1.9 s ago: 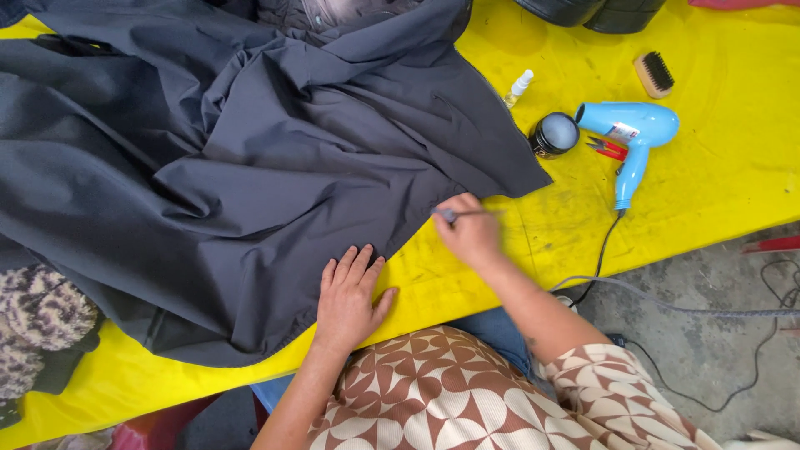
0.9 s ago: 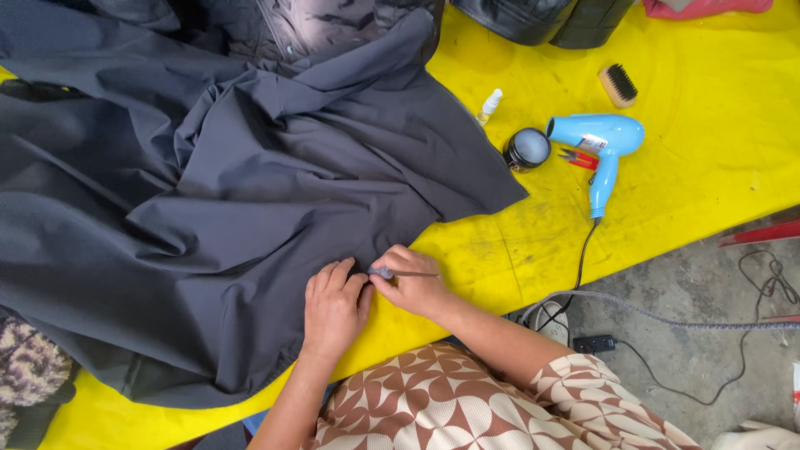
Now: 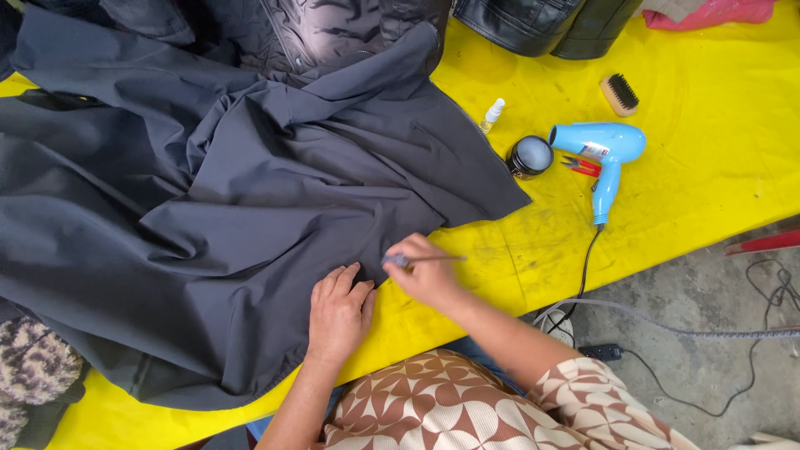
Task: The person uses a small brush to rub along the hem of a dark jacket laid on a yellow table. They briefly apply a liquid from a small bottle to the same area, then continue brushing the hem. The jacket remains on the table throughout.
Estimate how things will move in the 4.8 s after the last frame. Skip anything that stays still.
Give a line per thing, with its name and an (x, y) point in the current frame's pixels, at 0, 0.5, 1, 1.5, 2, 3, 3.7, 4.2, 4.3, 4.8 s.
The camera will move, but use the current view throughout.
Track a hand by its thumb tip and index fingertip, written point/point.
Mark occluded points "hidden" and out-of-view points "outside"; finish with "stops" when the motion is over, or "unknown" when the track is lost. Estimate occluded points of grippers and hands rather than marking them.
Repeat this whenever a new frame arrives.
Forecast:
thin wooden brush with gray tip: (425, 259) (430, 265) (439, 266) (414, 273) (408, 273) outside outside (406, 265) (405, 264) (416, 284)
right hand: (388, 265)/(389, 257) (388, 270)/(392, 264) (392, 265)/(397, 257) (389, 269)/(394, 267) (383, 276)/(389, 269) (739, 287)/(730, 305) (772, 223)/(774, 227) (369, 276)/(371, 269) (369, 274)/(374, 270) (377, 279)/(377, 279)

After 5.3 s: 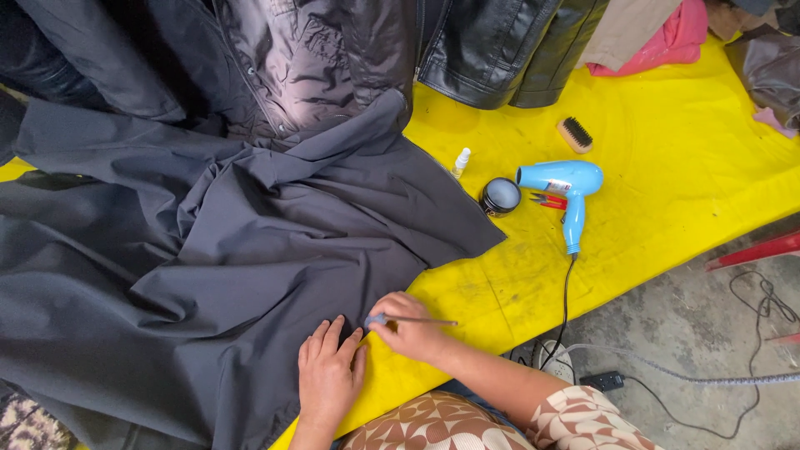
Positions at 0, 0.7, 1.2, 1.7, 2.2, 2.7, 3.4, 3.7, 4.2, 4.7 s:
thin wooden brush with gray tip: (411, 320) outside (741, 328) (420, 288) (420, 286) (420, 281) (388, 312) (419, 273) (417, 290) (423, 291)
right hand: (370, 323)/(375, 321) (746, 297)/(757, 303) (703, 295)/(698, 301) (368, 310)/(375, 298) (369, 299)/(378, 294) (374, 293)/(383, 291) (362, 315)/(366, 312) (383, 290)/(385, 279) (384, 292)/(388, 283) (387, 292)/(389, 284)

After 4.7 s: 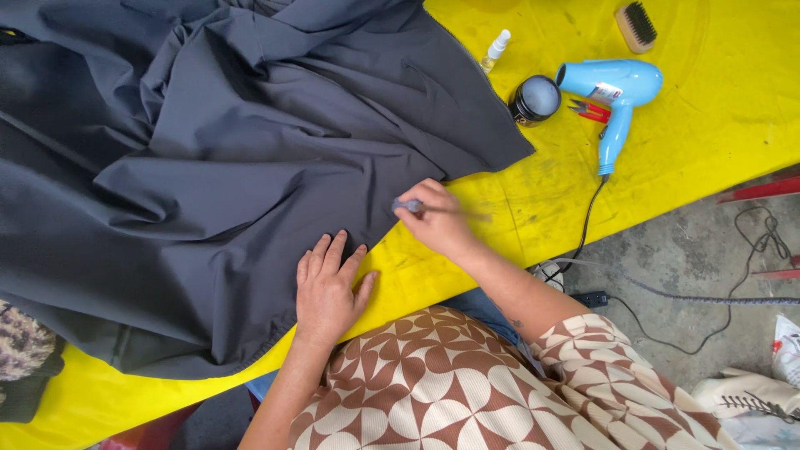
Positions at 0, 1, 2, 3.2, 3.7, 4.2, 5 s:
thin wooden brush with gray tip: (440, 210) (440, 226) (444, 227) (397, 239) (406, 240) (395, 245) (436, 142)
left hand: (371, 274)/(363, 252) (370, 276)/(361, 253) (371, 277)/(362, 253) (367, 279)/(356, 254) (367, 278)/(357, 254) (368, 279)/(358, 255) (272, 326)/(267, 314)
right hand: (399, 208)/(402, 200) (399, 214)/(401, 205) (397, 222)/(400, 215) (366, 239)/(366, 230) (367, 242)/(371, 231) (365, 243)/(369, 235) (385, 164)/(390, 147)

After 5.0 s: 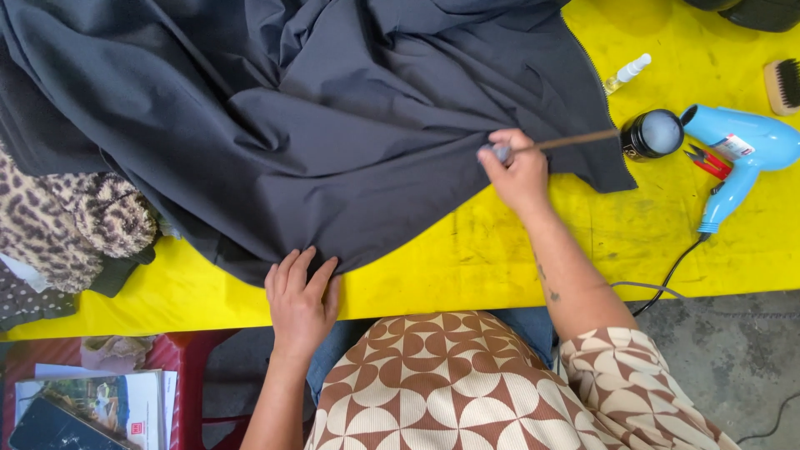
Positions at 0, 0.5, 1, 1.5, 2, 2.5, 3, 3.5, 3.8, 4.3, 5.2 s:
thin wooden brush with gray tip: (550, 144) (570, 90) (415, 258) (464, 210) (554, 193) stops
small spray bottle with white top: (628, 74) (628, 74) (628, 74) (628, 74) (628, 74) (627, 73) (525, 226) (463, 245) (453, 250) (430, 250) (423, 259)
dark gray jacket: (312, 115) (315, 120) (306, 148) (318, 149) stops
left hand: (336, 275)/(335, 262) (381, 261)/(381, 249) (368, 261)/(368, 256) (370, 262)/(372, 253) (374, 262)/(373, 254) (381, 266)/(380, 252) stops
right hand: (483, 154)/(494, 139) (498, 118)/(506, 113) (378, 249)/(376, 239) (409, 231)/(415, 221) (612, 157)/(629, 156) (613, 81)/(634, 68) (532, 226)/(505, 187) (458, 253)/(445, 225) (438, 260)/(432, 229) (424, 253)/(407, 239) (411, 264)/(395, 240)

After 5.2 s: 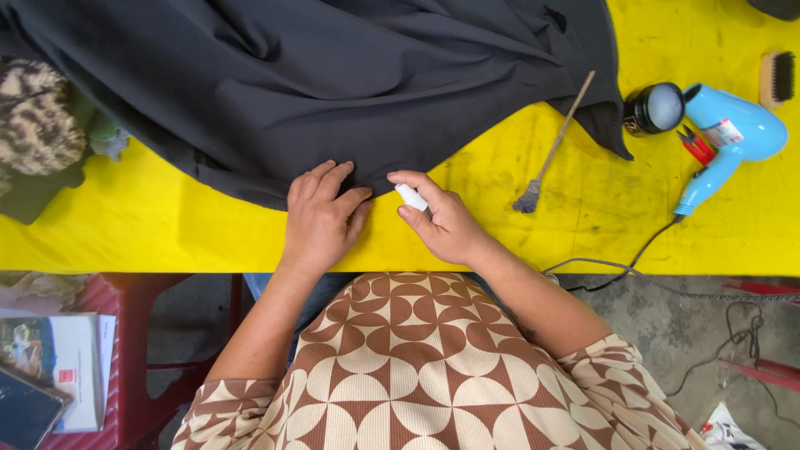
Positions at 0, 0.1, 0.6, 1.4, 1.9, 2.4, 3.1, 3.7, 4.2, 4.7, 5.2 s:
small spray bottle with white top: (412, 199) (408, 202) (406, 200) (408, 205) (426, 207) (420, 200) (407, 194) (501, 137) (574, 101) (491, 147) (490, 157)
right hand: (402, 201)/(387, 173) (396, 203)/(383, 182) (396, 205)/(385, 180) (398, 210)/(388, 190) (426, 211)/(403, 180) (413, 208)/(399, 176) (398, 202)/(390, 178) (492, 138)/(492, 112) (562, 104)/(572, 74) (477, 152)/(474, 126) (478, 161)/(475, 137)

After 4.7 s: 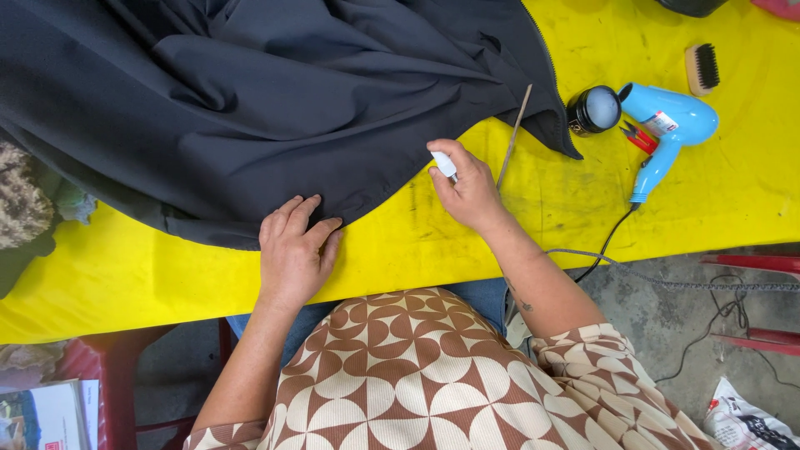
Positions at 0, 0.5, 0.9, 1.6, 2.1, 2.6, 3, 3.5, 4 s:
thin wooden brush with gray tip: (510, 150) (510, 150) (510, 150) (510, 150) (510, 150) (527, 153) (390, 213) (385, 236) (389, 236)
small spray bottle with white top: (445, 166) (446, 175) (575, 90) (601, 48) stops
right hand: (434, 172)/(427, 149) (437, 180)/(430, 158) (557, 91)/(559, 82) (585, 45)/(603, 47) (609, 89)/(621, 90) (477, 175)/(478, 181) (342, 227)/(346, 217) (338, 230)/(339, 220) (342, 231)/(340, 221)

